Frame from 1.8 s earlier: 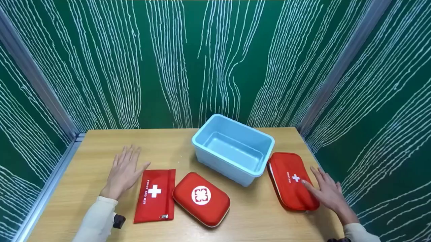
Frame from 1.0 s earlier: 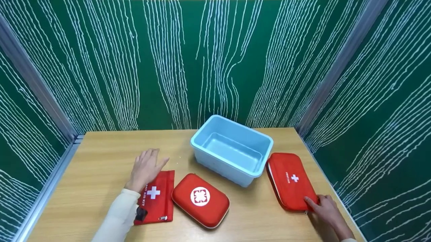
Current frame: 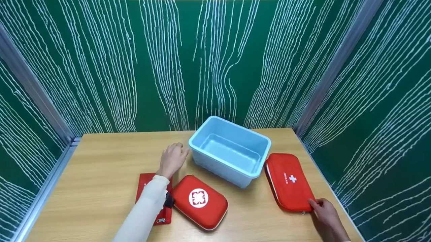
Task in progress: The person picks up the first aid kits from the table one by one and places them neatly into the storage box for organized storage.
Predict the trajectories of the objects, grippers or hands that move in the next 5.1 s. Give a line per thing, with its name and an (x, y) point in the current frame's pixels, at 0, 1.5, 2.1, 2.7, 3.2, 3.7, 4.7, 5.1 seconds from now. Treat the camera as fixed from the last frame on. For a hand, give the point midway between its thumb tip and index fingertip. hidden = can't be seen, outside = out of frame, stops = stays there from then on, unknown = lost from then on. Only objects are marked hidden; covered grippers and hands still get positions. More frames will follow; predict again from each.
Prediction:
red soft zippered first aid bag with small white cross: (290, 182) (290, 182) (289, 182) (289, 182) (291, 180) (294, 172) (303, 151) (295, 145)

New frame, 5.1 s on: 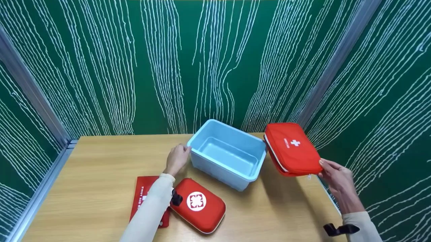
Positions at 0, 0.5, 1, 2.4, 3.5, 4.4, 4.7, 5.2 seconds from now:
red soft zippered first aid bag with small white cross: (292, 149) (280, 143) (267, 142) (235, 146) (228, 157) stops
right hand: (329, 158) (317, 148) (303, 142) (269, 137) (261, 140) (278, 143) (288, 151) (286, 172)

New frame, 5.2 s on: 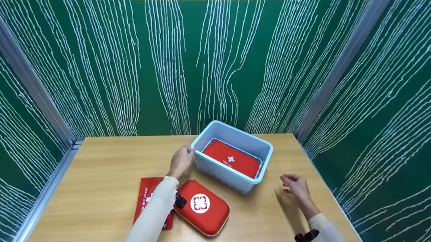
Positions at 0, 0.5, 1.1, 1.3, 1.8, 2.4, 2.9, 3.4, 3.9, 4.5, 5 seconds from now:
red hard first aid case with round white emblem: (201, 206) (201, 206) (201, 206) (201, 206) (201, 206) (201, 206) (201, 207) (201, 207) (200, 207) (202, 207) (214, 209)
right hand: (291, 175) (278, 186) (258, 196) (251, 197) (237, 202) (232, 206) (231, 207) (228, 209) (229, 208) (232, 206) (248, 208)

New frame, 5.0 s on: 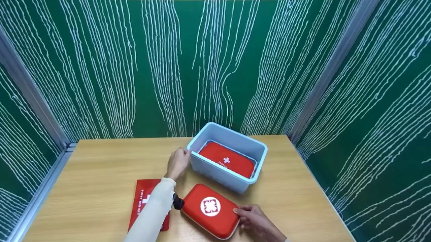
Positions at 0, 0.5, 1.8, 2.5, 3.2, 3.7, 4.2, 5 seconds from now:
red hard first aid case with round white emblem: (210, 210) hidden (287, 204) (303, 183) (288, 159) (269, 152) (253, 152) (236, 155)

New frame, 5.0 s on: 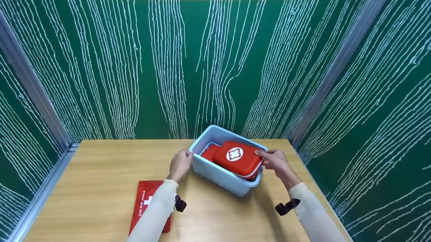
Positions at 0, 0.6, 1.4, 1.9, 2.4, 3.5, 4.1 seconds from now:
left hand: (200, 153) (200, 153) (200, 154) (200, 154) (199, 154) (172, 167) (152, 185)
right hand: (267, 152) (260, 151) (262, 153) (275, 162) (279, 169) (271, 165) (267, 160)

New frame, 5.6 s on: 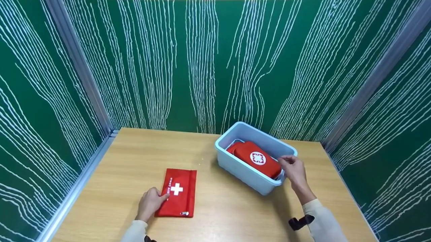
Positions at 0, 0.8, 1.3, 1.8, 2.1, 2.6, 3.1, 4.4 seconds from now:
flat red first aid pouch with large white cross: (177, 192) (180, 191) (182, 186) (185, 177) (188, 166) (198, 152) (214, 143) (242, 149)
left hand: (173, 195) (173, 190) (177, 186) (180, 178) (183, 168) (193, 154) (209, 145) (244, 147)
right hand: (289, 157) (292, 158) (294, 161) (296, 164) (297, 166) stops

